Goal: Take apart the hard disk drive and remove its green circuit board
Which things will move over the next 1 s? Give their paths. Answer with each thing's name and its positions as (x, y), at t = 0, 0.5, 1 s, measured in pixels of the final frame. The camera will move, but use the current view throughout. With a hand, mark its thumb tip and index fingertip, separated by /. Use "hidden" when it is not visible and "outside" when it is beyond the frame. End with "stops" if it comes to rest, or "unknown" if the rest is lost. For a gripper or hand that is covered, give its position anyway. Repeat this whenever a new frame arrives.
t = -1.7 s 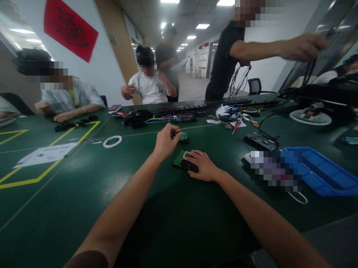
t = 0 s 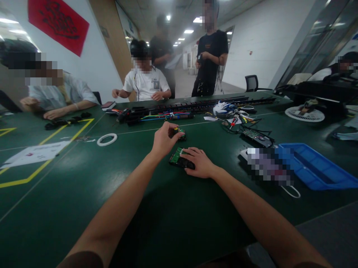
left hand: (182, 133)/(177, 128) (174, 130)/(179, 126) (180, 132)/(177, 128)

